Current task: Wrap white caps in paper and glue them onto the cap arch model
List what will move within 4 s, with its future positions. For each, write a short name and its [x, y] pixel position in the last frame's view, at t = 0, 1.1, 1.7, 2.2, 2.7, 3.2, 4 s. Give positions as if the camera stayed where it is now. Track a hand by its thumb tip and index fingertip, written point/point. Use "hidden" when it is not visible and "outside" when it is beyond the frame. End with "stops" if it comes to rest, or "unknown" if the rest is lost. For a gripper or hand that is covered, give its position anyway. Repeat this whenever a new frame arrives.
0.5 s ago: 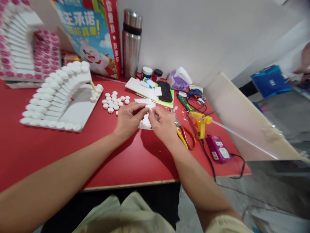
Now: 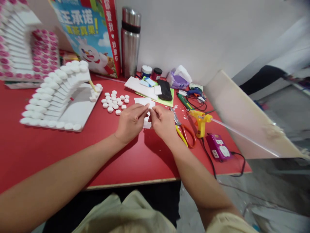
left hand: [148, 110]/[153, 110] [149, 111]/[149, 112] [146, 108]/[146, 110] [147, 110]/[146, 110] [148, 110]/[147, 110] [149, 113]/[144, 111] [151, 111]/[151, 109]
right hand: [149, 109]/[150, 118] [149, 112]/[151, 119] [155, 101]/[148, 110] [149, 108]/[147, 110] [148, 109]/[152, 114] [148, 113]/[148, 117] [150, 110]/[150, 114]

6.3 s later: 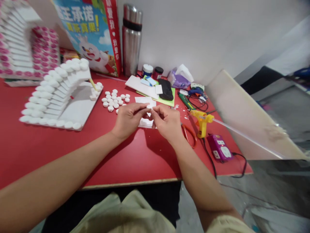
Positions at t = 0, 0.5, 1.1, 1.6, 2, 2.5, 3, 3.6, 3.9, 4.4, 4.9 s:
left hand: [150, 109]/[152, 109] [153, 113]/[154, 110] [152, 111]/[150, 110] [148, 106]/[149, 103] [148, 108]/[152, 105] [150, 109]/[152, 106] stops
right hand: [150, 110]/[151, 116] [152, 112]/[153, 118] [152, 112]/[153, 116] [157, 99]/[149, 105] [155, 103]/[152, 105] [151, 106]/[149, 108] [149, 109]/[146, 111] [152, 105]/[151, 111] [153, 106]/[154, 114] [152, 110]/[152, 113] [149, 108]/[151, 112]

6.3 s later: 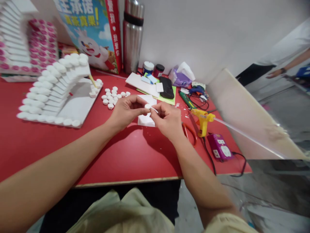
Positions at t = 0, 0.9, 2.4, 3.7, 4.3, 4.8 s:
left hand: [152, 112]/[148, 106] [154, 112]/[150, 107] [151, 110]/[149, 106] [152, 112]/[148, 107] [151, 113]/[152, 110] [148, 107]/[147, 108]
right hand: [151, 110]/[151, 113] [148, 110]/[148, 114] [149, 106]/[148, 111] [149, 110]/[148, 114] [150, 110]/[150, 115] [165, 92]/[155, 107]

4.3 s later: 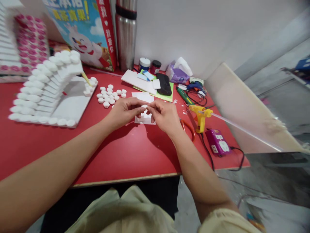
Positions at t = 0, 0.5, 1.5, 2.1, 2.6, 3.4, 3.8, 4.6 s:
yellow hot glue gun: [201, 112] [201, 112] [201, 112] [201, 112] [201, 113] [191, 111] [176, 118] [175, 118]
left hand: [148, 110]/[149, 107] [144, 104]/[143, 105] [148, 106]/[146, 105] [147, 103]/[145, 103] [149, 105]/[146, 105] stops
right hand: [147, 108]/[147, 113] [160, 88]/[151, 104] [149, 104]/[149, 107] [154, 103]/[154, 110] [195, 121]/[200, 124] [182, 115]/[178, 120] [168, 122]/[170, 136] [166, 123]/[171, 139]

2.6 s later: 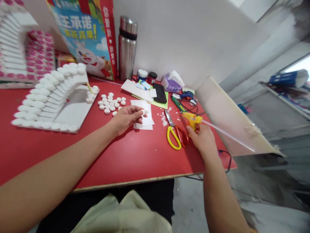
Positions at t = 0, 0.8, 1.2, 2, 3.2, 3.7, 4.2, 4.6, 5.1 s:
yellow hot glue gun: [193, 120] [184, 118] [172, 124] [170, 124] [172, 125] [171, 125] [174, 126] [196, 119] [193, 121]
right hand: [188, 127]/[193, 129] [177, 121]/[173, 126] [164, 127]/[166, 140] [163, 129]/[168, 143] [164, 129]/[169, 143] [164, 130]/[168, 144] [167, 129]/[171, 143] [189, 119]/[189, 126] [187, 121]/[188, 127]

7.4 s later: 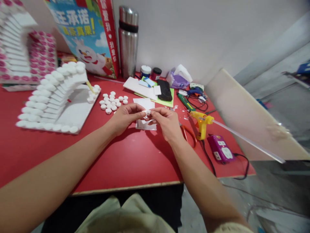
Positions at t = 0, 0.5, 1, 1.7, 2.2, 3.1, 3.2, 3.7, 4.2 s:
white cap with paper wrapping: [148, 113] [148, 113] [146, 113] [143, 112] [141, 107] [141, 109] [141, 109] [141, 108] [146, 112]
left hand: [148, 113]/[146, 113] [149, 113]/[145, 114] [149, 113]/[144, 113] [149, 115]/[143, 112] [145, 108]/[140, 106] [142, 105]/[140, 110] [142, 106]/[140, 111] [143, 107]/[141, 110] [149, 115]/[145, 111]
right hand: [150, 111]/[149, 111] [150, 113]/[147, 114] [152, 113]/[146, 114] [152, 115]/[144, 114] [154, 113]/[146, 104] [137, 122]/[138, 99] [137, 123]/[138, 101] [140, 121]/[137, 102] [158, 103]/[160, 117]

